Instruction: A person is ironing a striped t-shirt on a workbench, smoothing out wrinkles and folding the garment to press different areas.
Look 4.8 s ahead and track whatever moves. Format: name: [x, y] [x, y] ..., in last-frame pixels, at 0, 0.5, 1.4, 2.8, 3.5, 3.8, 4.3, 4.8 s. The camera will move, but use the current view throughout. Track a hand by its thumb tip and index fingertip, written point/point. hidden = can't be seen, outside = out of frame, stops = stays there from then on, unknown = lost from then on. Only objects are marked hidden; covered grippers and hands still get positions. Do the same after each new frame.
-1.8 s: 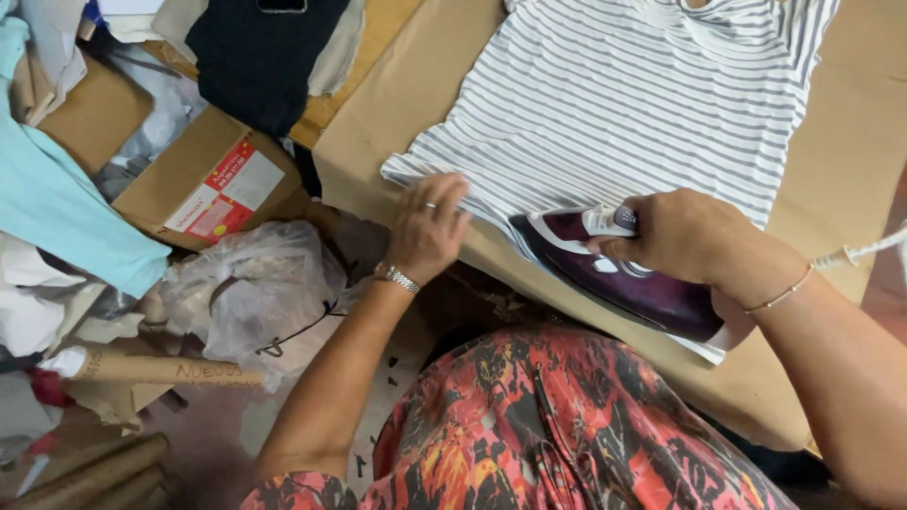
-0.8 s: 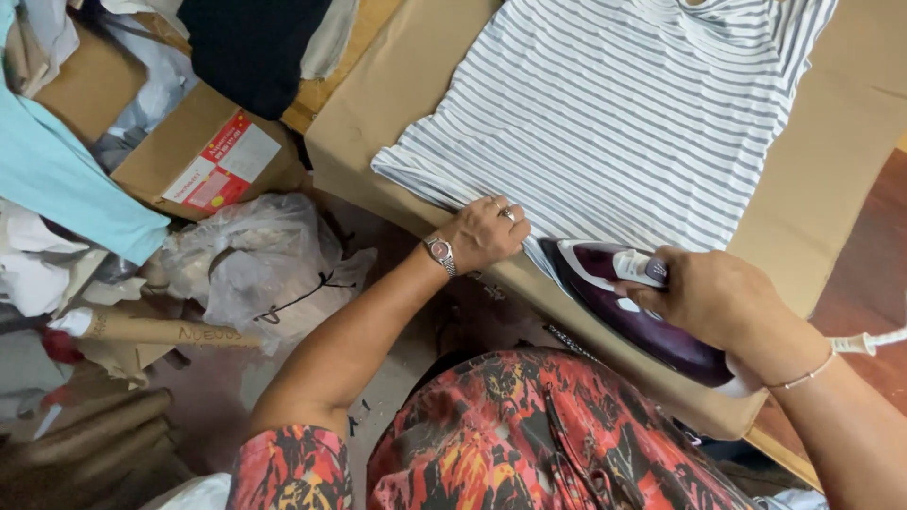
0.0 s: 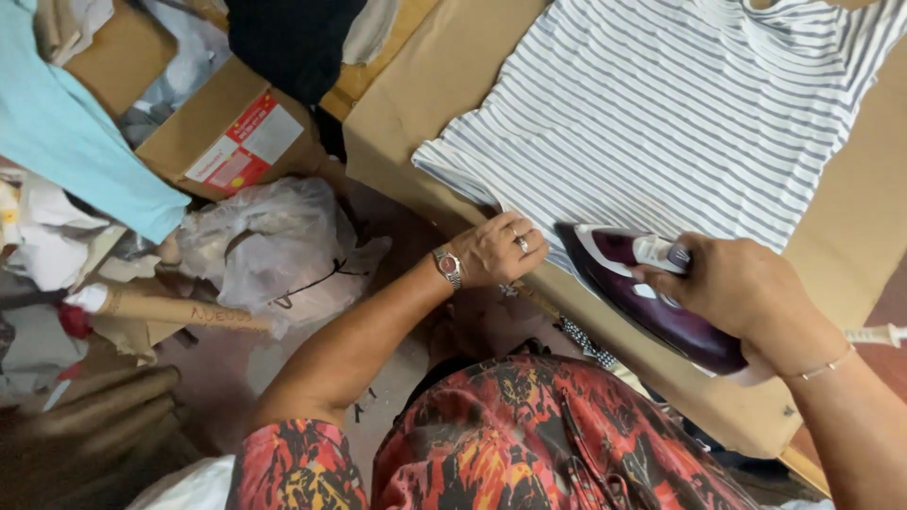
purple and white steam iron: [662, 293] [617, 261] [543, 212] [499, 174] [486, 122] [510, 83] [455, 116] [685, 292]
grey and white striped t-shirt: [663, 135] [631, 118] [586, 84] [637, 89] [614, 64] stops
left hand: [539, 239]/[536, 246] [484, 207]/[505, 209] [409, 144]/[412, 153] [524, 54]/[520, 43] [419, 160]/[419, 143] [407, 146]/[414, 147] [404, 118]/[417, 93] [467, 200]/[503, 137]
right hand: [641, 274]/[696, 278] [597, 252]/[642, 249] [528, 199]/[574, 191] [476, 166]/[513, 160] [467, 105]/[514, 107] [497, 51]/[538, 64] [456, 101]/[468, 110] [712, 245]/[736, 291]

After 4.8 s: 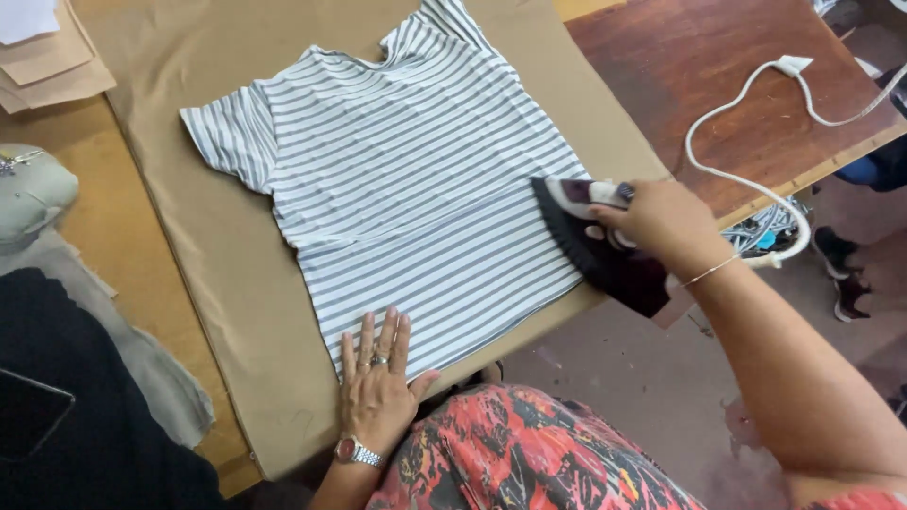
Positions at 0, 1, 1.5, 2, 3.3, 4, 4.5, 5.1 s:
purple and white steam iron: [612, 244] [614, 257] [474, 325] [432, 353] [706, 163] [682, 164] [760, 62] [702, 112]
grey and white striped t-shirt: [411, 205] [433, 212] [423, 221] [427, 213] [432, 196] [426, 198] [448, 199] [438, 204]
left hand: [436, 373]/[403, 316] [383, 405]/[381, 398] [342, 431]/[350, 425] [383, 424]/[361, 407] [537, 279]/[546, 290] [524, 257]/[538, 260] [476, 308]/[469, 288] [358, 349]/[334, 358]
right hand: [589, 209]/[625, 208] [632, 278]/[625, 245] [467, 362]/[489, 323] [409, 393]/[432, 353] [714, 144]/[763, 162] [686, 147]/[730, 162] [796, 43]/[783, 72] [694, 186]/[701, 178]

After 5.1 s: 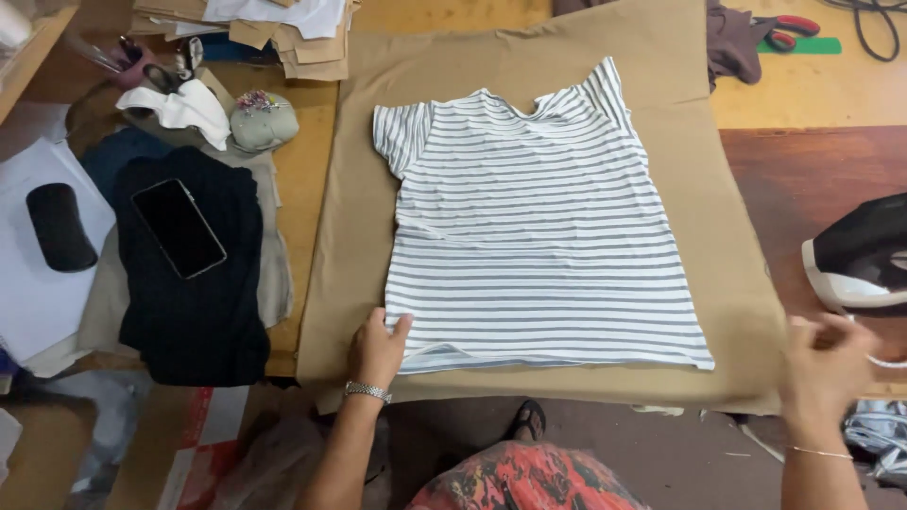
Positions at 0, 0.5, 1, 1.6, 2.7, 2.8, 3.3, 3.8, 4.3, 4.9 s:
grey and white striped t-shirt: [527, 234] [515, 285] [516, 290] [516, 279] [529, 261] [527, 258] [528, 249] [519, 246] [528, 251] [528, 251]
left hand: [408, 316]/[388, 317] [379, 376]/[371, 395] [369, 402]/[367, 393] [376, 225]/[375, 230] [471, 148]/[467, 146] [468, 148]/[466, 148] [470, 134]/[459, 132] [460, 169]/[449, 139] [454, 293]/[439, 243] [404, 330]/[384, 304]
right hand: [807, 323]/[822, 319] [716, 396]/[737, 418] [736, 372]/[738, 375] [627, 194]/[663, 176] [564, 139]/[566, 135] [568, 125]/[574, 119] [579, 119]/[599, 121] [583, 175]/[598, 144] [606, 294]/[630, 244] unknown

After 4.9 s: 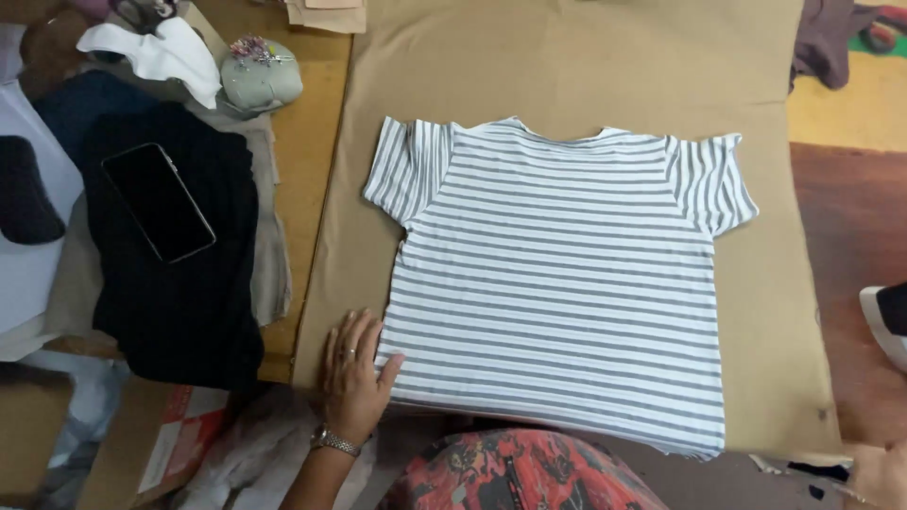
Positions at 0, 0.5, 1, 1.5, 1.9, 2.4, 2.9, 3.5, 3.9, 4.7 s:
purple and white steam iron: [890, 323] [890, 323] [599, 381] [416, 257] [408, 261] [406, 289] [403, 356] [403, 330] [664, 371] [687, 310]
grey and white striped t-shirt: [556, 276] [556, 276] [556, 276] [510, 272] [479, 269] [494, 271] [515, 271] [500, 264] [500, 264] [536, 269]
left hand: [400, 354]/[380, 321] [398, 348]/[375, 322] [377, 219]/[379, 218] [364, 187]/[367, 174] [369, 364]/[374, 342] [367, 388]/[355, 405] [355, 393]/[355, 399] [387, 378]/[383, 290] [433, 372]/[426, 300] [608, 144]/[601, 133]

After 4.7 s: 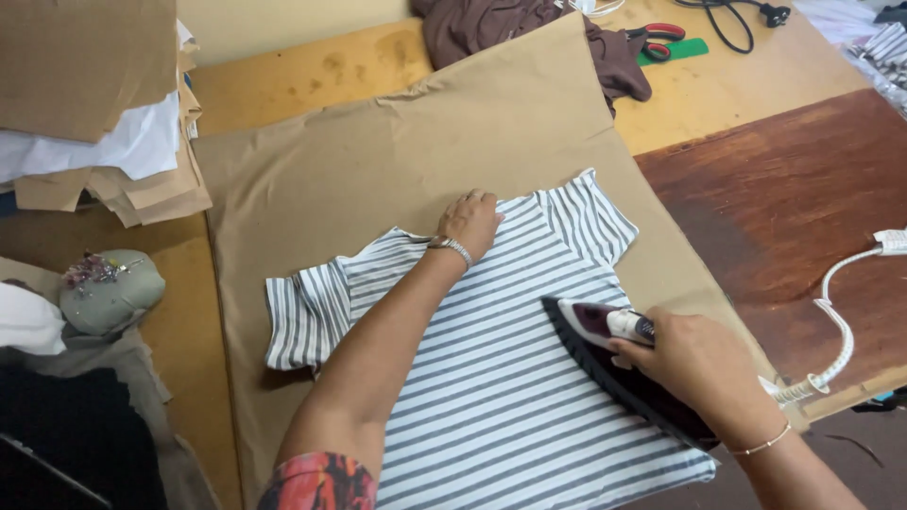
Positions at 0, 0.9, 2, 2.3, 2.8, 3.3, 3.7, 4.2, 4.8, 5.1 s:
purple and white steam iron: [641, 368] [547, 255] [477, 281] [470, 248] [454, 239] [450, 264] [407, 269] [421, 304] [432, 415] [413, 363]
grey and white striped t-shirt: [489, 361] [494, 355] [479, 351] [478, 346] [472, 346] [479, 354] [475, 361] [481, 357] [486, 366] [483, 368]
left hand: [502, 217]/[491, 209] [480, 207]/[478, 203] [385, 224]/[386, 233] [382, 227]/[382, 236] [333, 283]/[319, 274] [304, 281]/[301, 284] stops
right hand: [616, 343]/[657, 338] [532, 209]/[565, 209] [472, 279]/[470, 246] [464, 245]/[460, 213] [432, 232]/[438, 199] [416, 255]/[443, 227] [377, 261]/[400, 230] [391, 294]/[418, 265] [413, 416]/[426, 373] [394, 354]/[418, 324]

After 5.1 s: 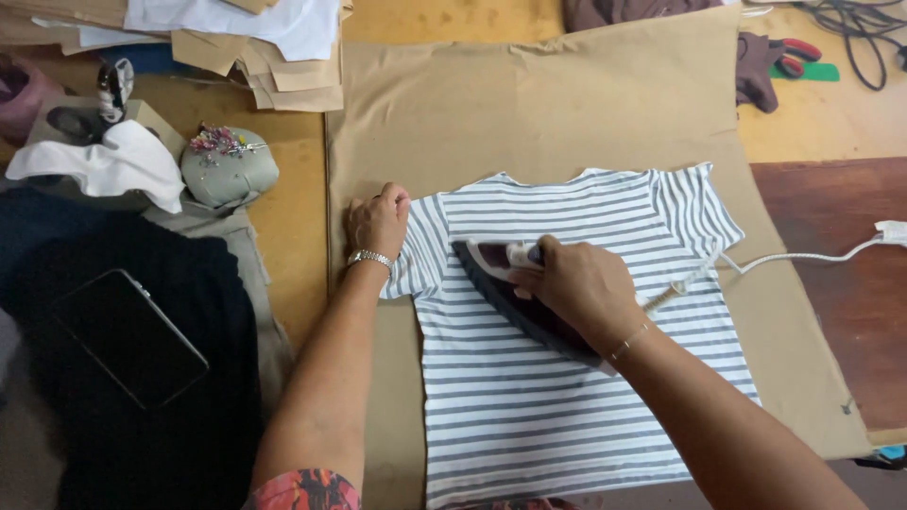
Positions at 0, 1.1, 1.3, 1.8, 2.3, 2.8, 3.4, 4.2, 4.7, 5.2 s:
purple and white steam iron: [536, 295] [653, 229] [648, 216] [645, 239] [678, 331] [722, 355] [737, 409] [637, 428] [508, 372] [605, 431]
grey and white striped t-shirt: [570, 323] [559, 325] [558, 326] [559, 322] [559, 332] [559, 332] [550, 334] [581, 338] stops
left hand: [407, 202]/[402, 202] [405, 202]/[400, 203] [404, 203]/[400, 204] [404, 202]/[400, 203] [419, 239]/[399, 206] [430, 459]/[421, 428] [444, 466]/[434, 468] [432, 474]/[427, 488] [431, 474]/[429, 476] [423, 473]/[421, 481]
right hand: [521, 281]/[545, 259] [644, 186]/[686, 187] [635, 167]/[676, 170] [639, 190]/[677, 197] [665, 287]/[709, 294] [721, 307]/[765, 325] [746, 363]/[788, 386] [621, 427]/[643, 388] [486, 370]/[502, 331] [587, 427]/[621, 405]

